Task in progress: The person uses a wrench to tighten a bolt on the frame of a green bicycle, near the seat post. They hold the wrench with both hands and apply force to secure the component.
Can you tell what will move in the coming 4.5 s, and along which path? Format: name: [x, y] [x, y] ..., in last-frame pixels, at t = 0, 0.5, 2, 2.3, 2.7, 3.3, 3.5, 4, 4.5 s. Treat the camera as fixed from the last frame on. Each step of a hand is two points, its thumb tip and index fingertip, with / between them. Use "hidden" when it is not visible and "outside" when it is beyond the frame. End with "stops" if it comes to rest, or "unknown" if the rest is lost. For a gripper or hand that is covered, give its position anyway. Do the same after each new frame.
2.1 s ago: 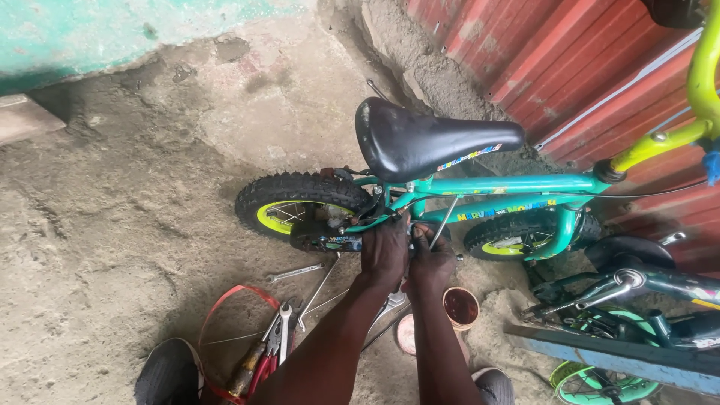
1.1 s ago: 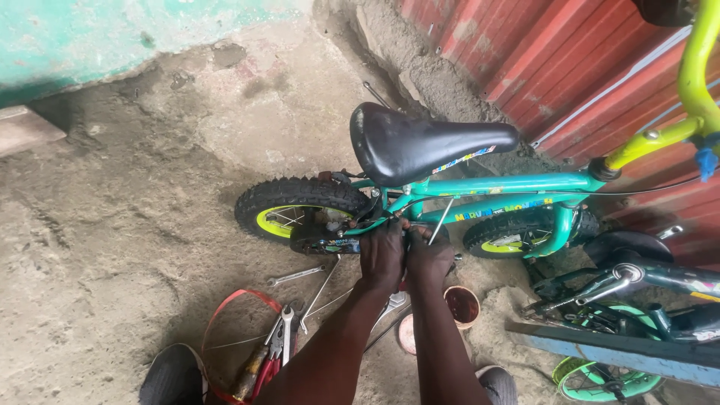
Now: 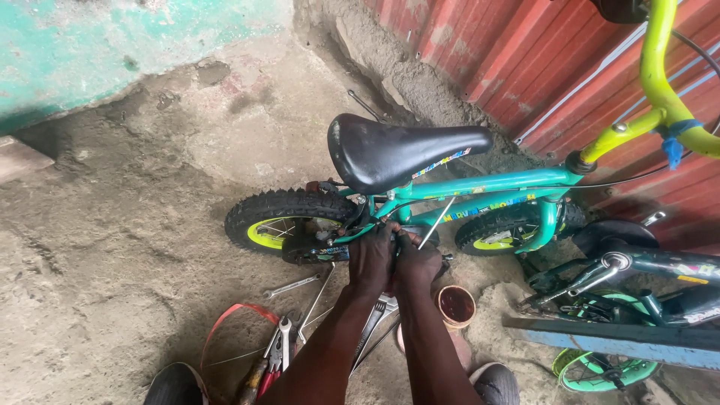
long screwdriver with red handle: [428, 235] [427, 236] [419, 232] [412, 231] [416, 226] [426, 225] [425, 225] [430, 225] [420, 225]

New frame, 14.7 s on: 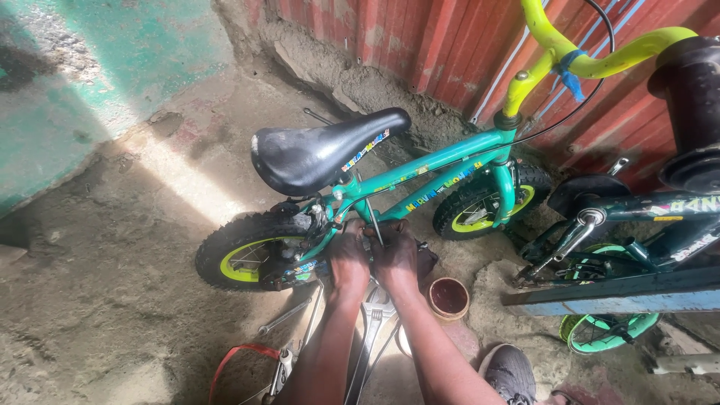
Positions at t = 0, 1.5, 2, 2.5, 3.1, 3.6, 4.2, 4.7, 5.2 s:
left hand: [360, 232]/[365, 233] [367, 228]/[364, 238] [364, 244]/[370, 225] [368, 241]/[370, 226] [348, 243]/[364, 229] [362, 237]/[369, 229] [355, 232]/[362, 227] [364, 233]/[369, 233] [363, 235]/[369, 234]
right hand: [371, 240]/[366, 235] [372, 235]/[372, 225] [375, 235]/[376, 233] [374, 231]/[378, 235] [371, 229]/[375, 233] [380, 227]/[382, 233] [373, 231]/[374, 230] [370, 232]/[376, 233] [366, 233]/[375, 235]

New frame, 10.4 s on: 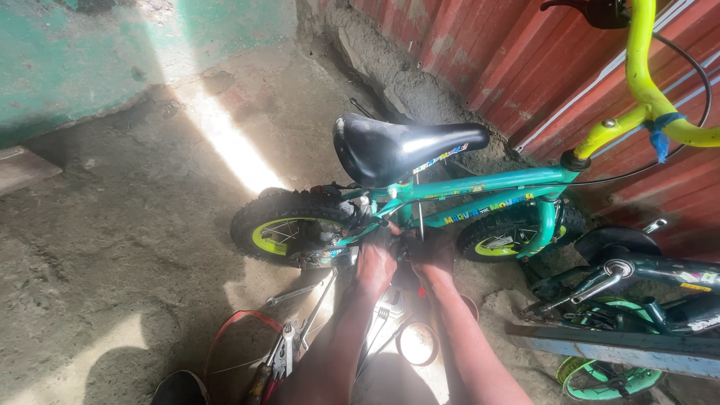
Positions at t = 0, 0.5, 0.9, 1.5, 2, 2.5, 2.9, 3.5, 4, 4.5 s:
long screwdriver with red handle: [422, 228] [422, 228] [423, 228] [424, 229] [432, 230] [438, 274] [471, 280] [569, 243] [472, 230] [443, 229]
left hand: [398, 244]/[402, 233] [388, 239]/[400, 238] [374, 243]/[401, 233] [400, 235]/[402, 237] [397, 239]/[404, 238] [396, 240]/[403, 236] [396, 238]/[400, 233] [398, 242]/[402, 238] [396, 241]/[399, 237] [398, 236]/[400, 235]
right hand: [409, 236]/[409, 243] [408, 237]/[409, 240] [407, 236]/[414, 241] [411, 241]/[411, 241] [412, 241]/[411, 240] [442, 287]/[443, 287] [484, 293]/[490, 288] [651, 203]/[636, 185] [496, 233]/[486, 223] [454, 223]/[445, 220]

